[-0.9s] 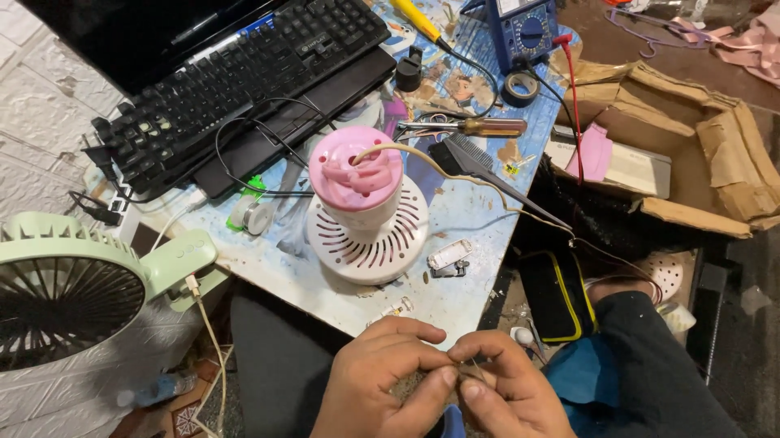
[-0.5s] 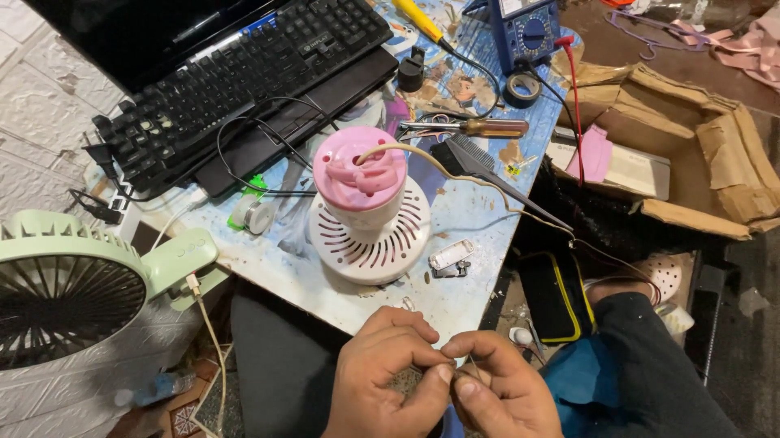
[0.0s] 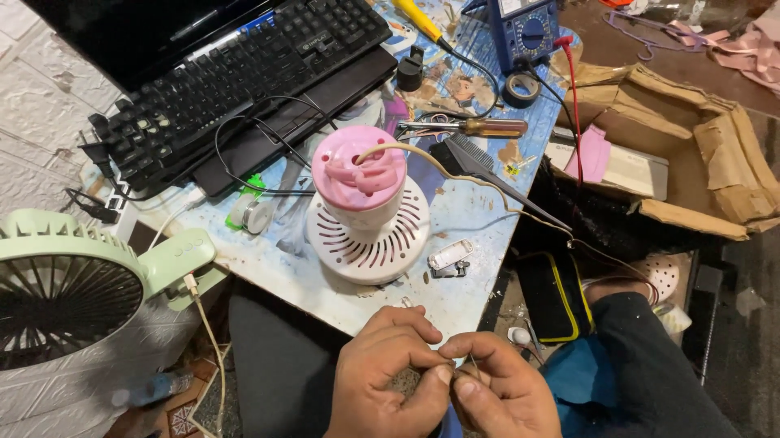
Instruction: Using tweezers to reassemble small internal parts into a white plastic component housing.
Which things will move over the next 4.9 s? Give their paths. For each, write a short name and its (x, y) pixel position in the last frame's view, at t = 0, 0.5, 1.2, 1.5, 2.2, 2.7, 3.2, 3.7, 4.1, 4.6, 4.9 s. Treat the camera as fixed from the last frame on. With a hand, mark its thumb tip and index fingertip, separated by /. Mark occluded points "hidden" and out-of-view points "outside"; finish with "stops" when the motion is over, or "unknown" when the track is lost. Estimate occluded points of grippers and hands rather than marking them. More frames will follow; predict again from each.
thin metal tweezers: (475, 367) (483, 387) (501, 348) (498, 353) (467, 366) (466, 360) (468, 363) (463, 369) (468, 375) (474, 385) hidden
tiny metal part: (455, 370) (456, 360) (457, 347) (458, 352) (437, 355) (443, 352) (445, 357) (450, 362) (460, 371) (466, 385) hidden
left hand: (442, 368)/(442, 378) (437, 346)/(443, 344) (454, 349)/(454, 334) (453, 349)/(459, 341) (428, 348)/(445, 342) (434, 353)/(431, 328) (439, 354)/(423, 334) (452, 368)/(454, 342) (459, 368)/(450, 387) (463, 382)/(453, 403) (459, 369)/(449, 388)
right hand: (459, 376)/(442, 353) (449, 381)/(450, 307) (467, 345)/(467, 345) (464, 352)/(465, 349) (450, 372)/(443, 365) (459, 367)/(447, 347) (462, 367)/(449, 349) (464, 374)/(455, 357) (470, 382)/(465, 371) (478, 393)/(464, 375) (468, 386)/(462, 367)

